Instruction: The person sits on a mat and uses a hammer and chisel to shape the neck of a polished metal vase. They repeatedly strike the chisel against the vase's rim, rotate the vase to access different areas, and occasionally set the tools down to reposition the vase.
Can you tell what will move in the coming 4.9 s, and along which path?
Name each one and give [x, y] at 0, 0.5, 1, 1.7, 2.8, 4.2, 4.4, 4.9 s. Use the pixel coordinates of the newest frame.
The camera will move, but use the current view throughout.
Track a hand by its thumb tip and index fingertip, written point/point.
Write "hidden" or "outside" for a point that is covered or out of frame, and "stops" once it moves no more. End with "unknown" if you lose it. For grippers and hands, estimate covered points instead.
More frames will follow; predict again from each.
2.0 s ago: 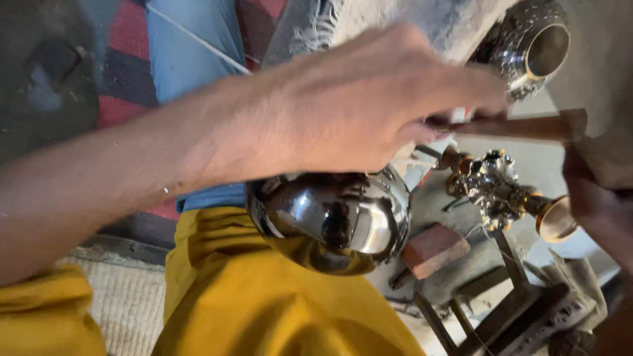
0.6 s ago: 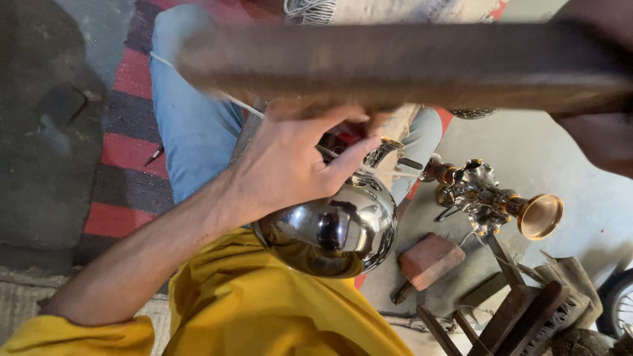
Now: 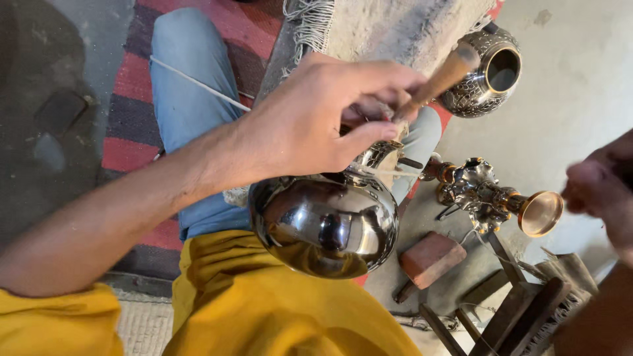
wooden-handled chisel: [433, 87] [458, 161] [447, 129] [360, 108] [426, 119] [344, 89] [337, 89] [329, 98]
dark wooden mallet bar: [615, 168] [580, 193] [605, 158] [426, 45] outside [489, 2] [459, 3] [380, 27]
left hand: [393, 133]/[430, 82] [406, 160]/[460, 151] [393, 141]/[439, 119] [363, 141]/[356, 110] [391, 143]/[430, 108] [352, 125]/[351, 91] [350, 129]/[342, 100] [344, 125]/[339, 103]
right hand: [567, 165]/[572, 181] [526, 176]/[526, 178] [554, 147]/[559, 146] [542, 82]/[546, 65] [580, 148]/[598, 144] [524, 60]/[544, 43] [522, 61]/[539, 44] [517, 58]/[531, 46]

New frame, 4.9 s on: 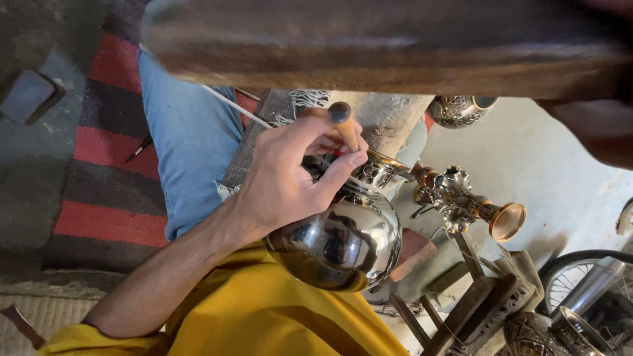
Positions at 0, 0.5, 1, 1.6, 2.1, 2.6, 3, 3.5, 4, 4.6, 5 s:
polished dark metal vase: [338, 229] [338, 229] [338, 229] [338, 229] [338, 229] [338, 229] [338, 229] [338, 229] [332, 220] [328, 204] [332, 198]
wooden-handled chisel: [346, 130] [369, 123] [428, 171] [392, 163] [362, 114] [330, 121] [321, 123] [334, 125] [237, 138] [227, 147] [245, 149]
dark wooden mallet bar: [386, 47] [485, 32] [587, 185] [502, 150] [498, 43] [378, 47] [363, 45] [373, 60] [444, 206] [438, 189] [440, 189]
left hand: [359, 156]/[356, 136] [368, 158]/[372, 124] [388, 178]/[435, 159] [380, 169]/[422, 152] [356, 152]/[365, 116] [347, 153]/[337, 126] [338, 152]/[326, 127] [345, 151]/[340, 130] [265, 140]/[238, 120] [273, 152]/[239, 137] [283, 153]/[255, 139]
right hand: [509, 96]/[521, 86] [511, 99]/[522, 90] [536, 196]/[546, 194] [541, 202]/[551, 186] [510, 116]/[508, 77] [483, 86]/[480, 39] [475, 84]/[468, 30] [479, 92]/[467, 54] [381, 277]/[405, 210] [355, 243]/[381, 210] [373, 251]/[387, 197]

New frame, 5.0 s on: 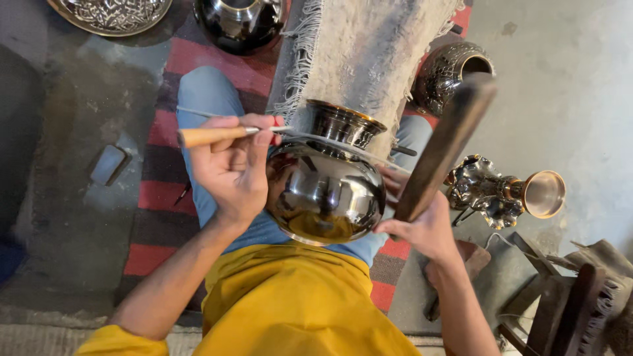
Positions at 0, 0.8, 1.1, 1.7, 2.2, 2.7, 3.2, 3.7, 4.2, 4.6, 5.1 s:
polished dark metal vase: [326, 178] [324, 198] stops
wooden-handled chisel: [229, 133] [406, 96] [414, 108] [420, 132] [424, 129] [422, 141] [412, 115] [387, 85] [383, 84] [412, 133] [409, 99]
dark wooden mallet bar: [443, 153] [508, 143] [516, 112] [511, 131] [508, 159] [521, 171] [516, 128] [510, 51] [526, 44] [527, 125] [529, 161]
left hand: [266, 136]/[236, 123] [372, 123]/[404, 90] [375, 122]/[418, 98] [376, 141]/[411, 130] [380, 141]/[408, 131] [378, 140]/[403, 139] [370, 129]/[396, 116] [364, 120]/[373, 93] [364, 118]/[374, 95] [364, 138]/[392, 133] [376, 127]/[415, 99]
right hand: [385, 231]/[395, 179] [439, 197]/[450, 178] [455, 172]/[460, 164] [451, 166]/[467, 165] [432, 188]/[438, 194] [464, 176]/[496, 165] [463, 150]/[470, 144] [470, 95]/[490, 96] [470, 90]/[489, 102] [459, 158]/[469, 158] [452, 190]/[461, 189]

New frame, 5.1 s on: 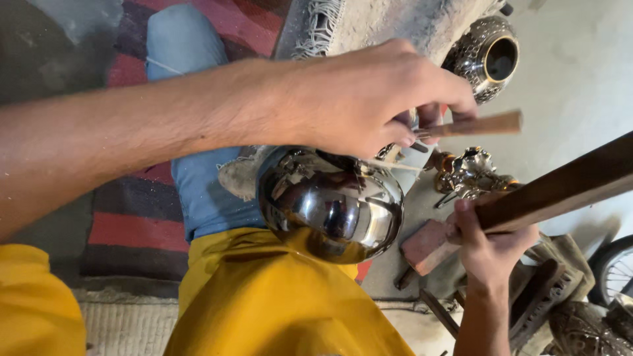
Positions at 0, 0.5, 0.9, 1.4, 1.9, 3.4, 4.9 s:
wooden-handled chisel: [469, 127] [459, 150] [453, 151] [432, 101] [377, 80] [437, 182] [434, 129]
dark wooden mallet bar: [554, 188] [559, 186] [569, 173] [569, 57] [422, 13] [535, 204] [610, 142]
left hand: [419, 150]/[477, 129] [406, 148]/[452, 143] [403, 149]/[444, 148] [389, 130]/[422, 100] [370, 122]/[369, 90] [387, 165]/[435, 170] [387, 143]/[427, 125]
right hand: [464, 202]/[474, 202] [492, 184]/[503, 180] [505, 173]/[520, 171] [521, 119]/[546, 127] [516, 53]/[535, 38] [475, 214]/[486, 209] [547, 161]/[562, 170]

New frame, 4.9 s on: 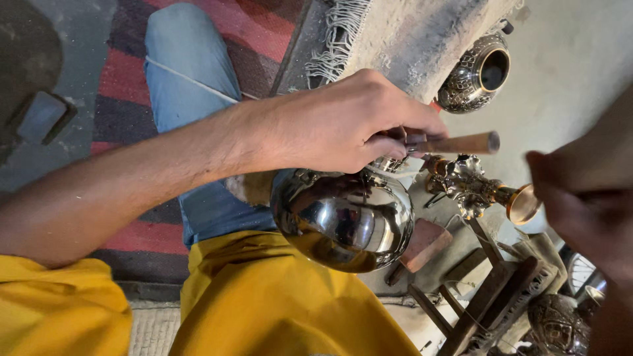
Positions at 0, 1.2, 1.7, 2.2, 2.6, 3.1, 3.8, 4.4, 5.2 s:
wooden-handled chisel: [453, 144] [430, 116] [444, 128] [445, 166] [435, 196] [451, 168] [438, 158] [419, 128] [370, 72]
dark wooden mallet bar: [598, 153] [606, 65] [629, 159] [597, 221] [590, 270] [595, 203] [585, 215] [575, 119] [415, 4]
left hand: [405, 156]/[446, 140] [392, 148]/[431, 103] [396, 151]/[446, 115] [396, 170]/[449, 160] [390, 185]/[437, 197] [401, 170]/[452, 162] [391, 161]/[438, 152] [381, 142]/[421, 119] [365, 123]/[373, 89]
right hand: [540, 170]/[554, 178] [536, 136]/[551, 145] [580, 168]/[592, 174] [545, 200]/[545, 204] [501, 224]/[511, 224] [527, 217]/[544, 216] [547, 200]/[574, 200] [550, 155]/[569, 154] [506, 66]/[524, 20]

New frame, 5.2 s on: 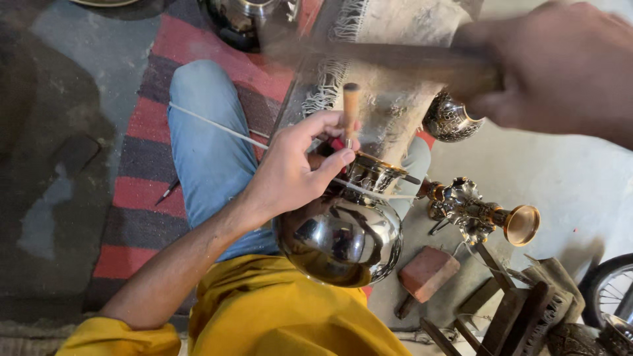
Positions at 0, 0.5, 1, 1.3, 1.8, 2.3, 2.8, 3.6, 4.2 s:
polished dark metal vase: [341, 225] [341, 225] [333, 229] [342, 240] stops
wooden-handled chisel: [350, 115] [251, 120] [387, 135] [434, 170] [446, 172] [441, 212] [464, 161] [457, 193] [456, 174]
dark wooden mallet bar: [386, 59] [473, 199] [441, 180] [491, 192] [518, 197] [501, 213] [501, 213] [517, 229] [527, 178]
left hand: [349, 156]/[354, 128] [278, 139]/[260, 109] [380, 180]/[392, 144] [399, 186]/[430, 163] [411, 184]/[443, 167] [396, 193]/[437, 199] [429, 184]/[456, 163] [430, 196]/[464, 188] [413, 178]/[456, 168]
right hand: [467, 103]/[475, 67] [424, 253]/[416, 227] [392, 217]/[383, 203] [435, 229]/[441, 210] [466, 208]/[477, 216] [435, 224]/[453, 226] [422, 234]/[430, 238] [460, 224]/[485, 217] [488, 193]/[502, 193]

